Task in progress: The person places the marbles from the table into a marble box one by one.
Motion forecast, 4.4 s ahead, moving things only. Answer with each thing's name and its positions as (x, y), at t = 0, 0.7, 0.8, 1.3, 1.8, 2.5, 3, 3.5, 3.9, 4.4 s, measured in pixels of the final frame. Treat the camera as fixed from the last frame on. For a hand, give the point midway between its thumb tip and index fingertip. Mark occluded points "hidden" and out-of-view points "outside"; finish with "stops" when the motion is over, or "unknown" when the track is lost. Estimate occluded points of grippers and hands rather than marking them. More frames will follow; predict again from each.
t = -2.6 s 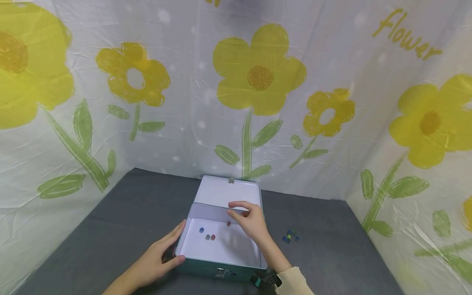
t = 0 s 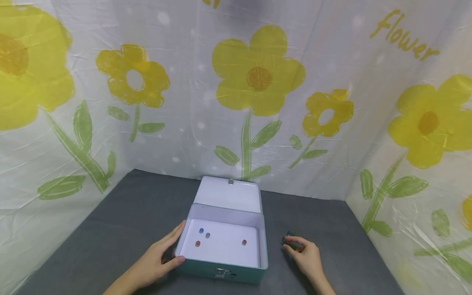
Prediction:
blue glass marble: hidden hidden hidden (289, 242) (288, 240) (288, 238) (290, 232) (286, 226) (276, 219) (262, 213)
right hand: (279, 242) (279, 245) (279, 245) (286, 240) (283, 241) (285, 238) (287, 231) (282, 224) (272, 219) (259, 213)

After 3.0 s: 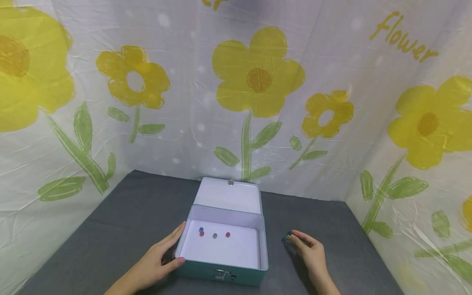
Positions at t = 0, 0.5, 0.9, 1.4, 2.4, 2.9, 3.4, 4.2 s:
blue glass marble: (290, 234) (287, 228) (276, 222) (263, 216) (240, 207) (227, 213) (228, 218) (212, 236)
right hand: (287, 232) (282, 225) (272, 220) (260, 214) (236, 206) (224, 212) (225, 216) (232, 217)

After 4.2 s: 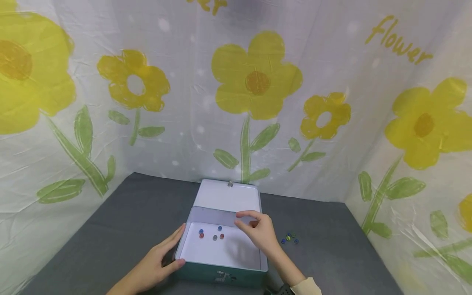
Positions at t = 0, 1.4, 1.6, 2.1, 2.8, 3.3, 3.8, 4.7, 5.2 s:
blue glass marble: (296, 241) (296, 241) (296, 241) (296, 241) (296, 241) (296, 241) (296, 241) (301, 234) (297, 229)
right hand: (232, 218) (270, 224) (278, 225) (290, 228) (292, 238) (293, 241) (292, 241) (298, 232) (293, 228)

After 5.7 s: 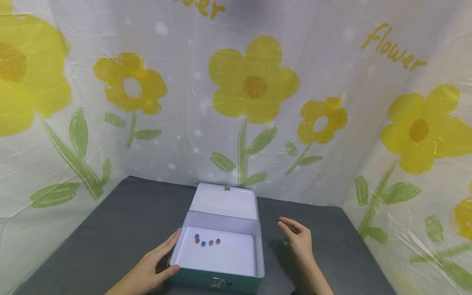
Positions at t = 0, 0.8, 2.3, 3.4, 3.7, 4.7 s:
blue glass marble: (280, 220) (252, 214) (226, 219) (202, 237) stops
right hand: (275, 219) (249, 215) (223, 220) (237, 215) (250, 216) (275, 235)

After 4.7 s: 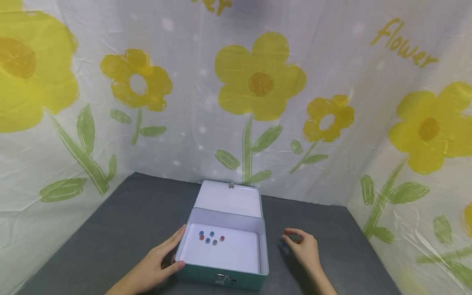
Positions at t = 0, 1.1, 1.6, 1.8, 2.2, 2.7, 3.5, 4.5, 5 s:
yellow-green glass marble: hidden (292, 241) (292, 240) (293, 240) (293, 238) (294, 234) (284, 222) (265, 212) (251, 205)
right hand: (279, 233) (289, 241) (289, 239) (289, 239) (290, 237) (290, 233) (280, 221) (262, 212) (248, 205)

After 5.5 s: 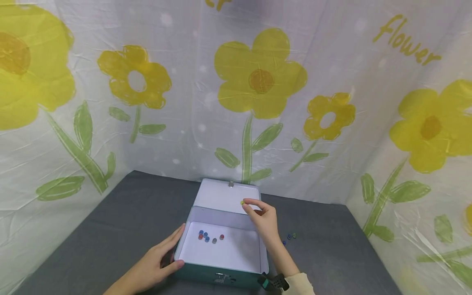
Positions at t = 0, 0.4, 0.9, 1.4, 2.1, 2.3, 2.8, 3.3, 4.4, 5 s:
yellow-green glass marble: (242, 202) (235, 206) (230, 212) (229, 217) (220, 234) stops
right hand: (239, 203) (231, 206) (227, 212) (226, 216) (231, 215) (234, 216) (250, 217) (276, 218) (279, 240) (280, 242)

